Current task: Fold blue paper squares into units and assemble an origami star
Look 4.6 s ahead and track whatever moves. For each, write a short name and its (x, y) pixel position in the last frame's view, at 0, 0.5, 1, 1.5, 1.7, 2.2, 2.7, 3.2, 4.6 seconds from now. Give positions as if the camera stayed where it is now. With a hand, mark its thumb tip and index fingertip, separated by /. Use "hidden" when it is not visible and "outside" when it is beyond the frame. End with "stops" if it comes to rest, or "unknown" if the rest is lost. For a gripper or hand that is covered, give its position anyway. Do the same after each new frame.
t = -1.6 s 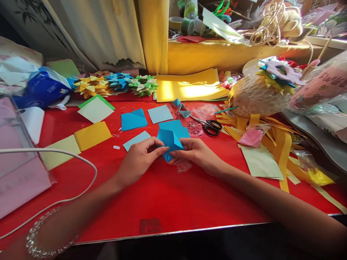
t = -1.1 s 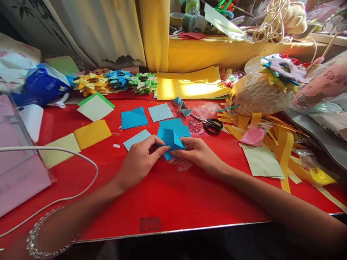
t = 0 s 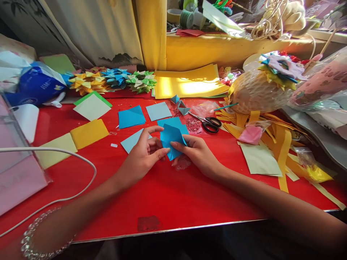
blue folded origami unit: (172, 141) (172, 140) (168, 139) (169, 143) (169, 143) (171, 149) (172, 151) (170, 152) (167, 143)
left hand: (170, 149)/(165, 133) (174, 153)/(170, 143) (164, 139)/(163, 150) (166, 143)/(166, 144) (163, 140)/(163, 141) (163, 142)/(167, 136) (165, 143)/(168, 142) (165, 144)/(165, 139) (162, 139)/(162, 135)
right hand: (173, 143)/(173, 149) (174, 144)/(177, 150) (176, 139)/(174, 145) (177, 138)/(178, 149) (176, 140)/(174, 148) (178, 139)/(171, 136) (176, 138)/(171, 138) (175, 139)/(174, 143) (175, 140)/(170, 135)

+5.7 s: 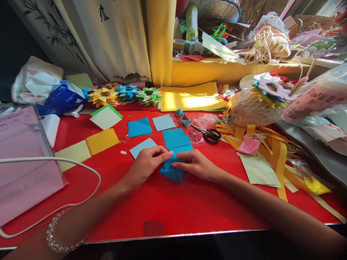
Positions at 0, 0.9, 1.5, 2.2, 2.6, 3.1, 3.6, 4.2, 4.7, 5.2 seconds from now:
blue folded origami unit: (172, 169) (171, 154) (166, 167) (169, 154) (173, 158) (170, 159) (168, 161) (170, 154) (172, 148) (172, 151)
left hand: (172, 152)/(170, 162) (164, 149)/(169, 150) (170, 157)/(179, 150) (167, 153)/(178, 142) (167, 157)/(180, 144) (166, 154)/(177, 150) (168, 152)/(167, 160) (166, 149)/(169, 154) (167, 152)/(167, 150) (166, 151)/(170, 149)
right hand: (173, 166)/(184, 170) (180, 152)/(173, 153) (169, 167)/(171, 171) (175, 152)/(172, 161) (175, 151)/(173, 161) (173, 153)/(171, 157) (169, 162)/(171, 166) (175, 153)/(177, 158) (179, 148)/(181, 145) (179, 150)/(175, 149)

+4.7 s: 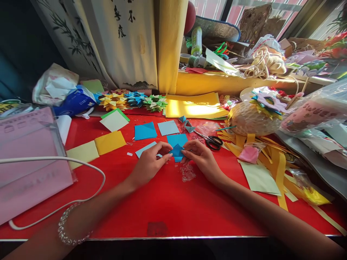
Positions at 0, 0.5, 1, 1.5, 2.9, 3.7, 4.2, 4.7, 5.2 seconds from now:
blue folded origami unit: (177, 151) (177, 154) (177, 155) (176, 154) (177, 162) (173, 153) (175, 154) (176, 156) (177, 152)
left hand: (172, 155)/(172, 153) (172, 154)/(176, 153) (173, 156)/(177, 157) (174, 155)/(172, 148) (176, 162)/(182, 152) (175, 155)/(178, 153) (173, 158)/(176, 145) (168, 161)/(180, 148) (168, 152)/(172, 146)
right hand: (184, 152)/(185, 149) (184, 153)/(181, 152) (182, 154)/(181, 153) (179, 156)/(179, 163) (178, 160)/(175, 167) (178, 160)/(173, 158) (182, 153)/(180, 164) (178, 159)/(179, 170) (184, 153)/(183, 167)

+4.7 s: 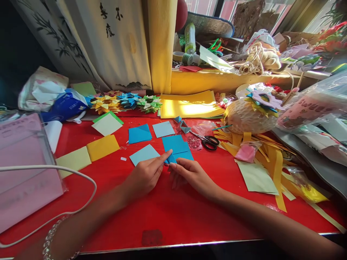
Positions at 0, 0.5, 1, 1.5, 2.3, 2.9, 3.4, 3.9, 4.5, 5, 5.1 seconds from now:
blue folded origami unit: (170, 160) (171, 156) (170, 159) (167, 173) (176, 162) (190, 122) stops
blue paper square: (175, 144) (175, 144) (175, 144) (175, 144) (175, 144) (177, 146) (183, 147) (174, 147) (178, 144) (176, 146) (176, 147)
left hand: (162, 165)/(174, 151) (161, 156)/(166, 149) (163, 156)/(165, 164) (170, 166)/(168, 175) (178, 167)/(171, 172) (175, 155)/(176, 144) (174, 159)/(185, 156) (172, 145)/(170, 146) (176, 147)/(173, 138) (173, 145)/(170, 142) (174, 146)/(170, 142)
right hand: (171, 164)/(174, 174) (178, 157)/(177, 171) (177, 159)/(177, 172) (168, 178)/(168, 186) (188, 172)/(191, 181) (191, 129)/(199, 145) (183, 147)/(178, 146) (180, 153)/(175, 146) (185, 145)/(182, 142) (183, 146)/(177, 145) (184, 145)/(177, 145)

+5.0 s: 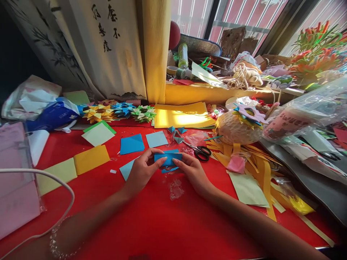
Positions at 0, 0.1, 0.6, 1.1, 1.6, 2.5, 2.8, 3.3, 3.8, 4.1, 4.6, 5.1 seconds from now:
blue paper square: (168, 159) (168, 160) (168, 159) (167, 160) (168, 161) (168, 163) (165, 174) (161, 180) (159, 169) (167, 173) (178, 170) (176, 173)
left hand: (165, 158)/(163, 154) (166, 159)/(162, 154) (167, 161)/(163, 154) (166, 159)/(161, 162) (165, 158)/(161, 163) (167, 160)/(163, 165) (167, 160)/(166, 162) (168, 161)/(165, 166) (160, 154)/(159, 155) (170, 168)/(169, 152) (169, 169)/(170, 158) (170, 173)/(176, 159)
right hand: (175, 159)/(169, 157) (176, 158)/(169, 158) (176, 159)/(170, 156) (175, 158)/(169, 160) (175, 160)/(170, 161) (178, 158)/(177, 162) (175, 162)/(175, 168) (166, 175)/(169, 184) (161, 184)/(165, 159) (164, 183)/(161, 162) (175, 164)/(174, 174) (176, 165)/(176, 165)

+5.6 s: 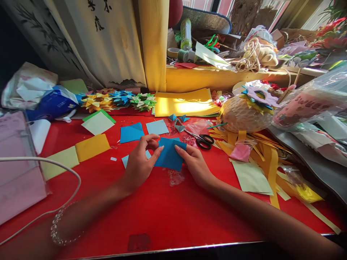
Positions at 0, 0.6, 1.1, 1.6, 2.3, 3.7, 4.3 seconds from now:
blue paper square: (170, 154) (174, 159) (176, 160) (176, 160) (174, 162) (169, 163) (174, 153)
left hand: (162, 148)/(158, 139) (165, 161)/(171, 157) (166, 164)/(170, 162) (165, 165)/(170, 161) (167, 151)/(167, 152) (165, 148)/(164, 153) (165, 150)/(162, 156)
right hand: (176, 147)/(173, 153) (177, 147)/(173, 151) (178, 146)/(174, 153) (176, 148)/(175, 155) (172, 153)/(170, 157) (169, 159)/(167, 161) (176, 147)/(175, 151)

